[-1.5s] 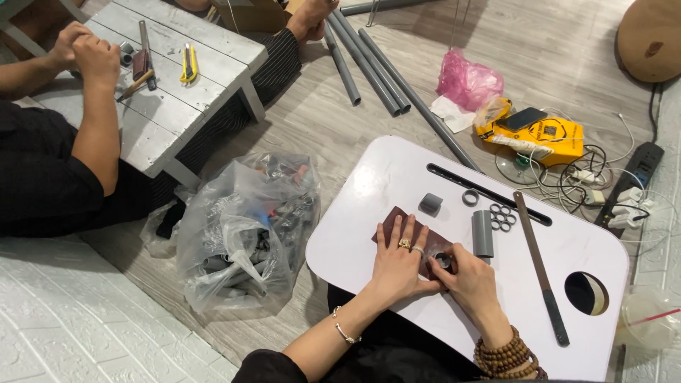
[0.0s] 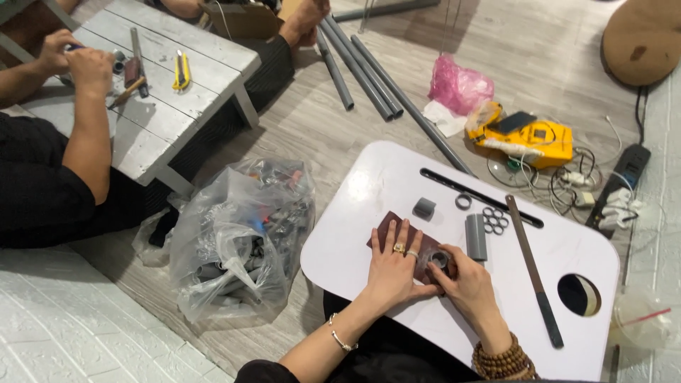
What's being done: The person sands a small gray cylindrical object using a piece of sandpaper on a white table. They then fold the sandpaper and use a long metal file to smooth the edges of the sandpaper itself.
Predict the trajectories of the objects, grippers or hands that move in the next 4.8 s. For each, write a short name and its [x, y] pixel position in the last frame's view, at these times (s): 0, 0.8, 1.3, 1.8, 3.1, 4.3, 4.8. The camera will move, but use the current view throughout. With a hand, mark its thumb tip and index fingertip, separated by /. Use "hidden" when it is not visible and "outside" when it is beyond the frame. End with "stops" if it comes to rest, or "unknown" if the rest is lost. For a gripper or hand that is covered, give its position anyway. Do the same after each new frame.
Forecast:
left hand: [440, 291]/[417, 232] [438, 290]/[418, 231] [429, 282]/[416, 228] [437, 289]/[419, 229] stops

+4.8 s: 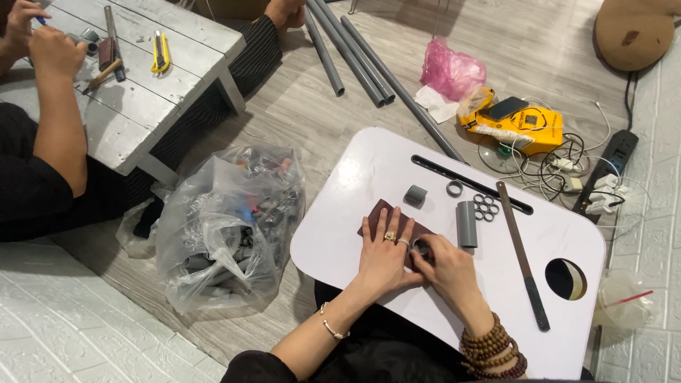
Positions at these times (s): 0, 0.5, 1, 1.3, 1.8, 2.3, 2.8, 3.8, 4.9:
short gray PVC pipe ring: [420, 247] [426, 253] [431, 254] [426, 250] [429, 256] [439, 252] [434, 251] [437, 249] [431, 250]
reddish-brown sandpaper sheet: [399, 232] [407, 230] [409, 229] [408, 229] [413, 226] [406, 222] [396, 222] [393, 222] [403, 221]
left hand: [425, 280]/[410, 219] [427, 278]/[414, 220] [427, 278]/[415, 220] [429, 279]/[416, 220] [429, 277]/[418, 220] [436, 278]/[421, 221] [431, 274]/[421, 220] [438, 274]/[419, 219] [431, 277]/[421, 221]
right hand: [411, 252]/[420, 238] [416, 258]/[426, 243] [421, 256]/[430, 242] [417, 253]/[427, 239] [418, 261]/[429, 244] [431, 255]/[439, 240] [427, 256]/[432, 241] [428, 252]/[434, 239] [420, 253]/[429, 239]

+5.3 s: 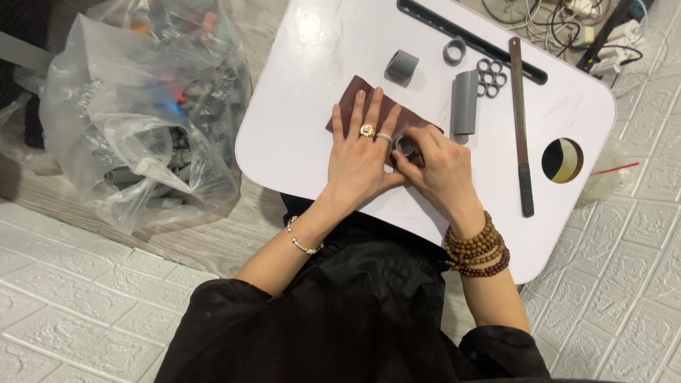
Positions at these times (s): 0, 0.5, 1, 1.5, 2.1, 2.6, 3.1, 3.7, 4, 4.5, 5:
short gray PVC pipe ring: [405, 145] [411, 146] [410, 147] [410, 146] [415, 153] [421, 151] stops
reddish-brown sandpaper sheet: [380, 119] [380, 127] [374, 141] [355, 129] stops
left hand: [405, 173]/[396, 105] [406, 170]/[411, 117] [385, 178]/[406, 150] [371, 175]/[397, 145] [369, 43]/[365, 13] [384, 28]/[376, 3] stops
right hand: [393, 151]/[405, 134] [397, 158]/[409, 132] [392, 163]/[409, 129] [395, 161]/[410, 134] [391, 158]/[403, 128] [216, 167]/[252, 143] [233, 150]/[270, 145] [238, 144]/[281, 142] [248, 142]/[291, 140] [257, 149]/[296, 143] [330, 148]/[310, 117]

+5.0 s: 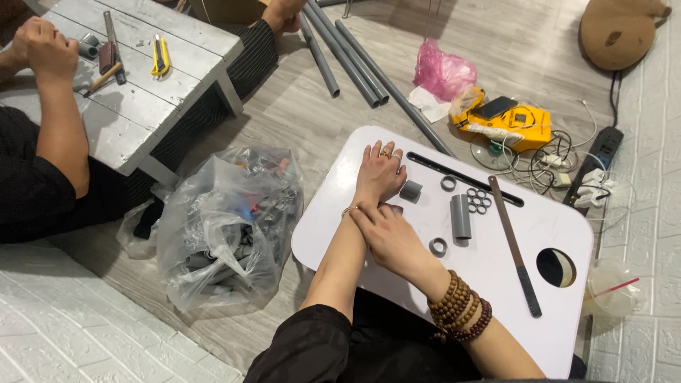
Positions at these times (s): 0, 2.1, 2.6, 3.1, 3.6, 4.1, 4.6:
reddish-brown sandpaper sheet: [393, 212] [393, 212] [393, 212] [388, 222] [403, 221] [407, 231] [390, 243]
left hand: [404, 168]/[399, 152] [403, 169]/[402, 153] [396, 162]/[400, 153] [365, 246]/[371, 210] [365, 236]/[387, 211] [365, 233]/[378, 224] [373, 237]/[375, 220]
right hand: [369, 235]/[356, 213] [430, 352]/[437, 356] [438, 273]/[435, 251] [372, 255]/[387, 227] [411, 250]/[409, 237] [422, 256]/[417, 245] [414, 275]/[411, 243]

